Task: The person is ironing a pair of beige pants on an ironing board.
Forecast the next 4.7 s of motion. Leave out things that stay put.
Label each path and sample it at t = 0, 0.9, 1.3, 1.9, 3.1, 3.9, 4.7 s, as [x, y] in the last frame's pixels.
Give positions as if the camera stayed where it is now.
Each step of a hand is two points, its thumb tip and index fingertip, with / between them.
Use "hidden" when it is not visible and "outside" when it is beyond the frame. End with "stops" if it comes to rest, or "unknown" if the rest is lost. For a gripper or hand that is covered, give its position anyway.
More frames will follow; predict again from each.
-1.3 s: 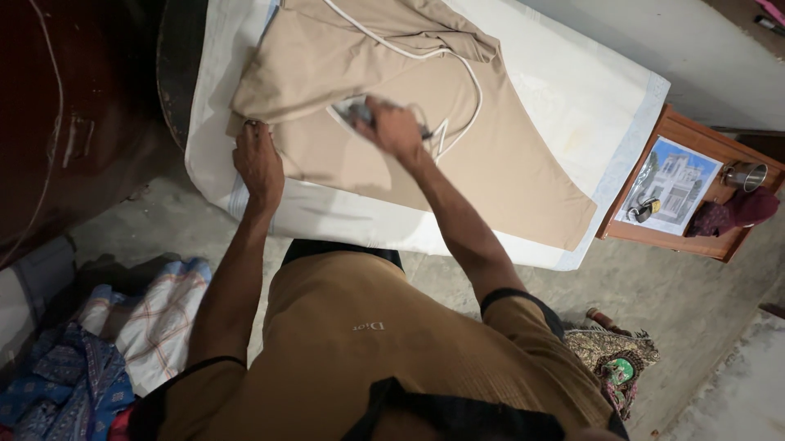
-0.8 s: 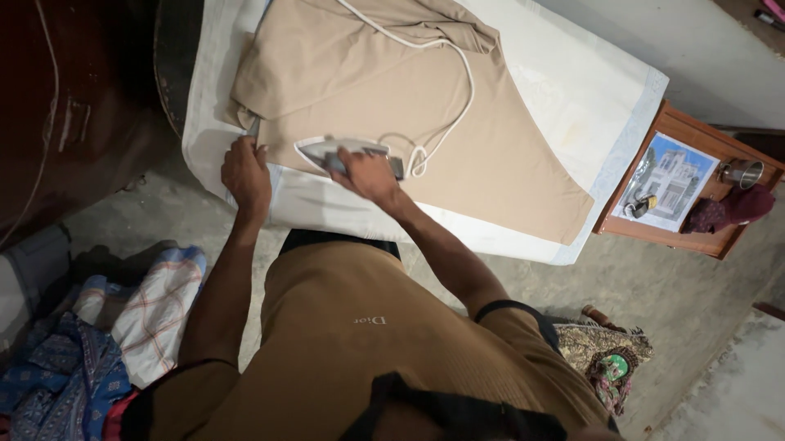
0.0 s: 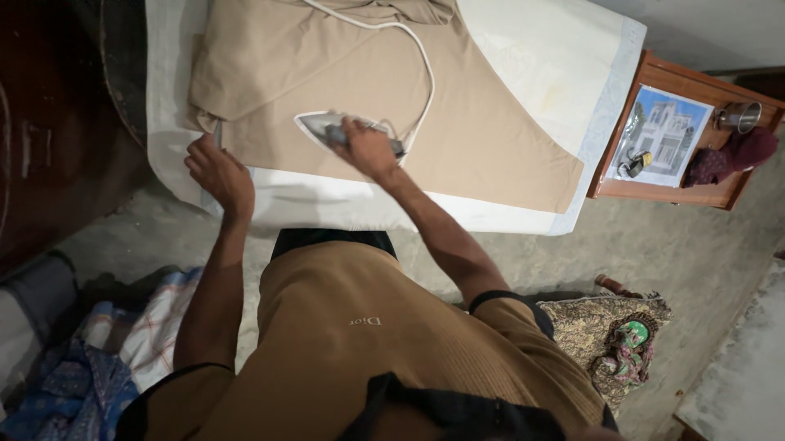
grey and white corded clothes iron: [346, 135] [418, 127] [461, 63] [426, 108] [490, 152] [517, 173] [593, 188]
left hand: [233, 151]/[218, 140] [370, 110]/[365, 72] [371, 108]/[364, 69] [374, 105]/[367, 67] [410, 156]/[411, 117] [475, 151]/[475, 122] [502, 155]/[502, 123]
right hand: [333, 149]/[343, 121] [409, 121]/[424, 123] [451, 56]/[471, 48] [416, 107]/[430, 104] [491, 141]/[500, 151] [513, 166]/[518, 171] [589, 183]/[607, 175]

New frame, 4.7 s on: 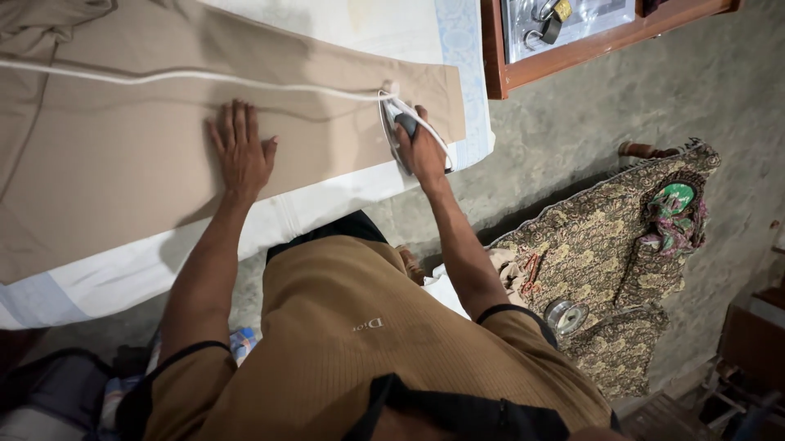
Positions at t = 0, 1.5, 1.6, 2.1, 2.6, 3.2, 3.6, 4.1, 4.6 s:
grey and white corded clothes iron: [408, 130] [349, 71] [336, 66] [259, 35] [318, 77] [417, 113] [434, 84] [463, 72] [475, 97]
left hand: [279, 140]/[249, 104] [225, 36]/outside [222, 34]/outside [183, 19]/outside [219, 34]/outside [354, 98]/[347, 54] [368, 96]/[360, 57] [410, 82]/[404, 42] [413, 80]/[407, 43]
right hand: [398, 126]/[420, 103] [336, 78]/[350, 59] [330, 77]/[335, 54] [266, 47]/[254, 12] [299, 79]/[319, 69] [411, 102]/[429, 109] [429, 76]/[443, 82] [458, 64]/[469, 71] [470, 88]/[483, 93]

